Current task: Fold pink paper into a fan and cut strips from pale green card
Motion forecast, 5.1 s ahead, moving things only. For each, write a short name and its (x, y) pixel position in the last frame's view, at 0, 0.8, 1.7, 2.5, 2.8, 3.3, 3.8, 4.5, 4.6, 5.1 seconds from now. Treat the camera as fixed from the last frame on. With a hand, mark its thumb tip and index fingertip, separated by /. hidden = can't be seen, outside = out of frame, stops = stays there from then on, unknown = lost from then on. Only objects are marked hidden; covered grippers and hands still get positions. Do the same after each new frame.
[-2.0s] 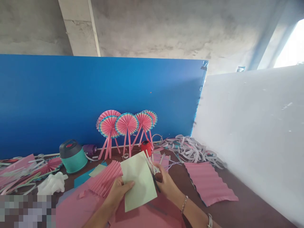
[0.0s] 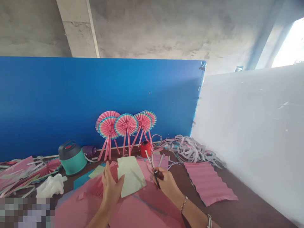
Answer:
black-handled scissors: (155, 174) (147, 179) (153, 180) (154, 179) (154, 179) (155, 178) (153, 179) (149, 182) (149, 182) (148, 187)
thin pale green card strip: hidden (127, 181) (124, 177) (126, 176) (126, 176) (130, 173) (136, 180) (118, 168) stops
right hand: (150, 176)/(151, 173) (150, 186)/(145, 180) (148, 188)/(147, 178) (147, 186)/(148, 177) (147, 186)/(149, 177) (151, 185)/(150, 174) (147, 187)/(148, 177) (152, 192)/(146, 189) (153, 193)/(146, 191) (153, 196)/(148, 198)

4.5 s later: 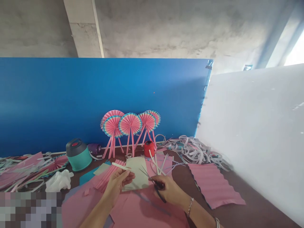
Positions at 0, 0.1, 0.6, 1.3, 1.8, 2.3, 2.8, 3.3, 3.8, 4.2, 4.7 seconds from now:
pale green card sheet: (137, 173) (137, 173) (137, 173) (137, 173) (137, 173) (137, 173) (137, 173) (140, 174) (144, 170) (135, 179) (124, 166)
black-handled scissors: (152, 181) (152, 181) (151, 186) (154, 180) (156, 180) (167, 166) (159, 177) (153, 174) (163, 170) (159, 175) (155, 181)
thin pale green card strip: (122, 167) (122, 167) (123, 167) (125, 168) (143, 181) (157, 164) hidden hidden hidden hidden hidden
left hand: (130, 170)/(131, 171) (131, 170)/(131, 171) (132, 170)/(132, 172) (133, 171)/(134, 173) (141, 177)/(142, 179) (129, 179)/(124, 170) (130, 180)/(124, 171) (132, 177)/(127, 166) (133, 169)/(139, 174) (132, 171)/(132, 172) (122, 164)/(123, 162)
right hand: (156, 191)/(149, 189) (156, 192)/(149, 190) (157, 195)/(152, 197) (153, 189)/(148, 181) (154, 185)/(151, 176) (171, 172)/(167, 164) (153, 182)/(153, 175) (151, 180)/(149, 172) (157, 177)/(156, 168) (155, 183)/(153, 173) (150, 189)/(148, 181)

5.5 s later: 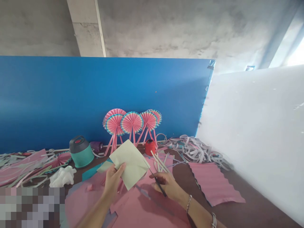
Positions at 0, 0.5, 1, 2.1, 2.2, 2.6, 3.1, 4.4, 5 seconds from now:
pale green card sheet: (130, 164) (130, 164) (130, 164) (129, 164) (129, 164) (130, 165) (133, 167) (136, 171) (136, 171)
left hand: (125, 163)/(126, 161) (126, 163)/(127, 162) (126, 163)/(127, 162) (126, 163)/(127, 161) (127, 163)/(127, 161) (128, 164)/(128, 161) (129, 165)/(129, 159) stops
right hand: (151, 185)/(149, 180) (151, 185)/(150, 180) (151, 185)/(150, 180) (151, 185)/(150, 180) (151, 185)/(150, 180) (150, 187)/(149, 180) (151, 186)/(149, 179) (151, 184)/(154, 185) (149, 186)/(154, 186)

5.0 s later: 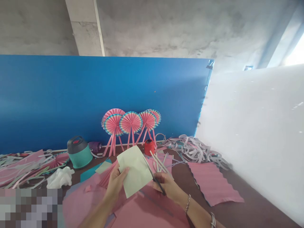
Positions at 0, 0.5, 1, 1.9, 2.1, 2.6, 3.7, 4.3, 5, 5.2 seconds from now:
pale green card sheet: (135, 171) (135, 171) (136, 172) (139, 175) (139, 175) (142, 180) (144, 183) (141, 173) (130, 164) (130, 164)
black-handled scissors: (153, 177) (154, 178) (155, 179) (155, 177) (155, 177) (156, 177) (157, 175) (160, 173) (154, 179) (154, 180)
right hand: (148, 186)/(153, 186) (148, 185)/(153, 187) (149, 186)/(153, 187) (150, 186)/(151, 185) (150, 185)/(151, 185) (150, 183)/(150, 183) (151, 176)/(151, 176) (153, 178)/(155, 171) (149, 189)/(148, 183) (149, 187)/(148, 183)

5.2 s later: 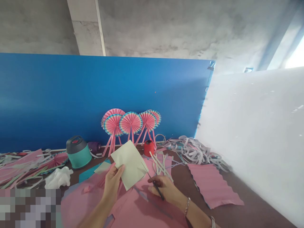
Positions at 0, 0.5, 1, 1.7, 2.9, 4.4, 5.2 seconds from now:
pale green card sheet: (129, 165) (129, 164) (129, 165) (129, 165) (134, 168) (137, 171) (138, 173)
left hand: (125, 165)/(126, 160) (125, 165)/(125, 160) (125, 165)/(126, 161) (125, 165)/(126, 160) (130, 167)/(131, 163) (132, 170)/(135, 168) unknown

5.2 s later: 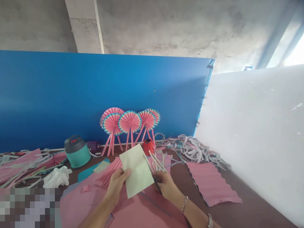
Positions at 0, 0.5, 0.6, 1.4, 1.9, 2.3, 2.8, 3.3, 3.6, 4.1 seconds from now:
pale green card sheet: (137, 172) (138, 172) (137, 172) (140, 175) (141, 176) (141, 176) (142, 180) (143, 182) (144, 182) (142, 179)
right hand: (151, 184)/(148, 183) (150, 184)/(148, 182) (150, 184)/(148, 182) (150, 183)/(147, 181) (150, 183)/(146, 181) (150, 183)/(146, 181) (150, 183)/(147, 180) (152, 181)/(148, 180) (153, 181)/(149, 180) (149, 177)/(151, 180)

